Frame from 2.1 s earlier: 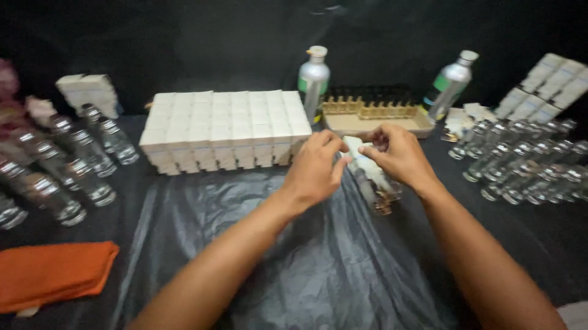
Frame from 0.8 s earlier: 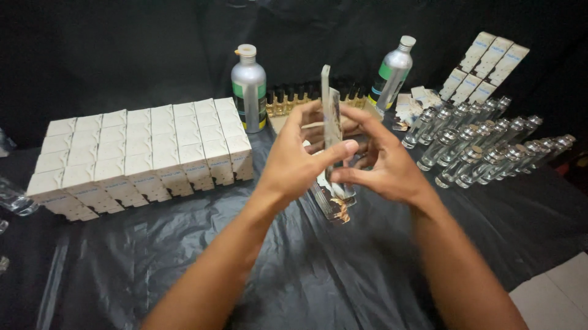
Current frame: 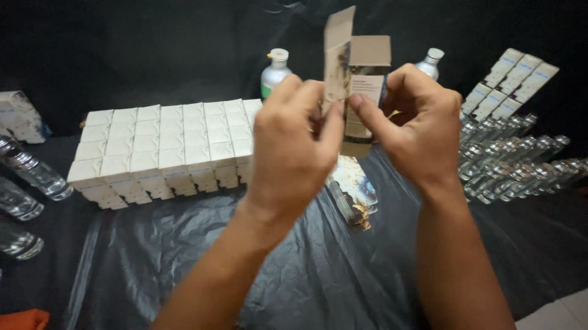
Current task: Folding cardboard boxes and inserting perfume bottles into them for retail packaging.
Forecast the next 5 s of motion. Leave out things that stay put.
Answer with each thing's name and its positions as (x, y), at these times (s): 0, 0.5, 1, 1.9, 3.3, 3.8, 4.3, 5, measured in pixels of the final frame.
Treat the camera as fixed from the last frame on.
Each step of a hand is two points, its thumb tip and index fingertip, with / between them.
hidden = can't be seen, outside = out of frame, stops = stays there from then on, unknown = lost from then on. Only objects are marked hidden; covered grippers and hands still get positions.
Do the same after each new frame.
white and blue printed perfume carton: (354, 87) (360, 109) (360, 93) (344, 108) (332, 134) (346, 159) (347, 163) (347, 165)
left hand: (340, 100)/(330, 119) (350, 102)/(351, 92) (337, 94)/(330, 107) (337, 94)/(323, 100) (340, 153)/(327, 116) (351, 184)/(342, 155) (352, 188)/(344, 162) (349, 189)/(337, 166)
right hand: (352, 96)/(391, 111) (389, 103)/(365, 86) (367, 91)/(377, 93) (361, 95)/(355, 105) (374, 107)/(377, 71) (356, 111)/(357, 115) (358, 119)/(350, 112) (353, 118)/(352, 118)

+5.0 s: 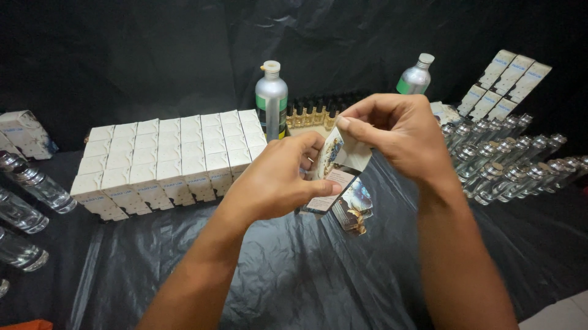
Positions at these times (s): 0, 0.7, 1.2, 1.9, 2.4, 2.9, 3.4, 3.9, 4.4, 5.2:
white and blue printed perfume carton: (337, 168) (336, 168) (336, 169) (335, 165) (308, 129) (332, 158) (339, 168) stops
left hand: (340, 191)/(328, 169) (341, 192)/(325, 169) (340, 191)/(325, 172) (335, 192)/(323, 168) (319, 132)/(248, 58) (327, 193)/(329, 157) (352, 192)/(338, 146) (348, 191)/(338, 149) (345, 187)/(335, 148) (346, 186)/(336, 147)
right hand: (340, 123)/(340, 123) (335, 121)/(338, 126) (335, 124)/(338, 128) (347, 120)/(341, 112) (330, 161)/(335, 106) (345, 146)/(340, 104) (349, 115)/(349, 114) (352, 122)/(345, 116) (354, 122)/(343, 113) (347, 119)/(340, 115)

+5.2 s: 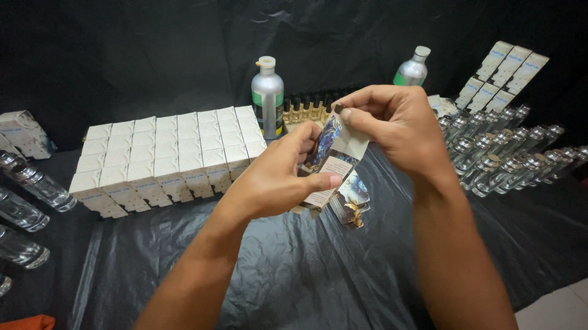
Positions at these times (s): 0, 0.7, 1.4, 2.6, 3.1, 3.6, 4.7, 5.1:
white and blue printed perfume carton: (332, 159) (332, 160) (323, 141) (321, 152) (319, 150) (326, 147) (322, 149) (321, 159)
left hand: (341, 181)/(331, 142) (341, 182)/(334, 142) (336, 154)/(320, 115) (338, 154)/(313, 115) (333, 145)/(317, 112) (314, 164)/(312, 117) (328, 163)/(316, 142) (324, 179)/(309, 157)
right hand: (341, 114)/(335, 110) (357, 117)/(337, 106) (351, 111)/(357, 104) (339, 118)/(336, 106) (340, 131)/(333, 108) (332, 134)/(349, 79) (327, 113)/(321, 110) (329, 106)/(327, 101)

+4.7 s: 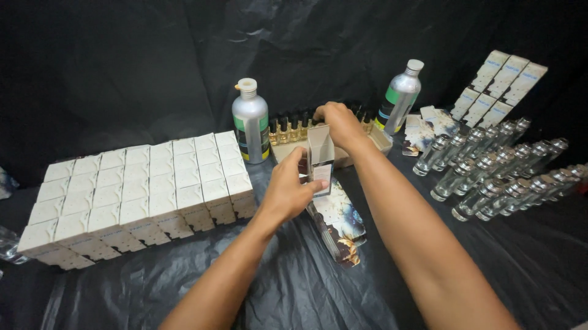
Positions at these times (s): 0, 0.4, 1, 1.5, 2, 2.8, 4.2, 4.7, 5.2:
white and blue printed perfume carton: (320, 167) (320, 179) (285, 215) (276, 231) (275, 235) (270, 236) (275, 239) (276, 242) (220, 102)
small amber perfume bottle with black cap: hidden (323, 129) (290, 176) hidden hidden hidden hidden hidden hidden
left hand: (328, 183)/(313, 159) (324, 202)/(306, 178) (293, 238)/(278, 212) (287, 251)/(268, 220) (285, 249)/(270, 219) (279, 243)/(266, 217) (267, 242)/(262, 221) (276, 245)/(268, 219) (214, 102)/(207, 82)
right hand: (323, 124)/(317, 120) (325, 118)/(323, 112) (302, 162)/(297, 145) (272, 225)/(267, 218) (270, 234)/(268, 233) (287, 232)/(278, 221) (270, 241)/(273, 224) (273, 216)/(293, 212) (276, 215)/(292, 220)

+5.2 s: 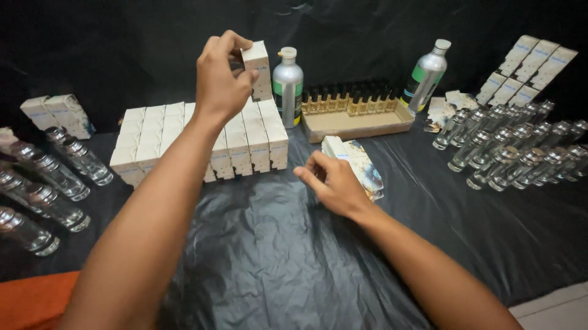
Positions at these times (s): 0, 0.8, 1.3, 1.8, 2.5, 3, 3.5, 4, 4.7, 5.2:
white and blue printed perfume carton: (360, 168) (360, 168) hidden hidden (360, 170) (360, 169) (361, 168) (365, 126) (331, 95) (322, 65)
left hand: (253, 71)/(250, 53) (262, 81)/(260, 62) (264, 85)/(258, 65) (259, 87)/(258, 64) (346, 156)/(341, 151) (350, 174)/(344, 173) (353, 177)/(347, 174) (382, 129)/(343, 117) (352, 108)/(348, 86) (326, 98)/(324, 90)
right hand: (297, 170)/(310, 178) (301, 111)/(299, 105) (271, 77)/(260, 64) (270, 79)/(261, 63) (352, 162)/(362, 157) (355, 173)/(366, 163) (361, 165)/(365, 159) (375, 129)/(376, 118) (345, 121)/(362, 77) (341, 85)/(363, 94)

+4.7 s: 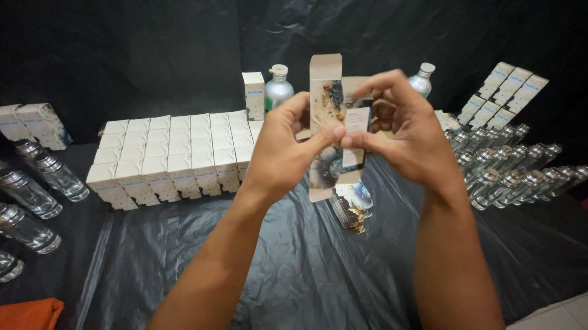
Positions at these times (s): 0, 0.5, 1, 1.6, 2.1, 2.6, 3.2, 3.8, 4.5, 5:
white and blue printed perfume carton: (335, 128) (337, 98) (343, 123) (344, 104) (341, 126) (340, 101) (319, 135) (324, 151) (334, 166) (335, 164)
left hand: (347, 129)/(342, 106) (321, 118)/(319, 111) (330, 117)/(329, 101) (328, 109)/(318, 126) (333, 118)/(326, 110) (325, 110)/(315, 120) (326, 140)/(308, 120) (333, 176)/(323, 145) (337, 195)/(324, 161) (341, 193)/(327, 164)
right hand: (339, 141)/(357, 99) (335, 105)/(357, 115) (373, 111)/(348, 89) (345, 102)/(365, 115) (365, 97)/(351, 82) (336, 105)/(401, 65) (328, 172)/(333, 120) (376, 81)/(348, 100) (337, 121)/(335, 125) (352, 131)/(341, 116)

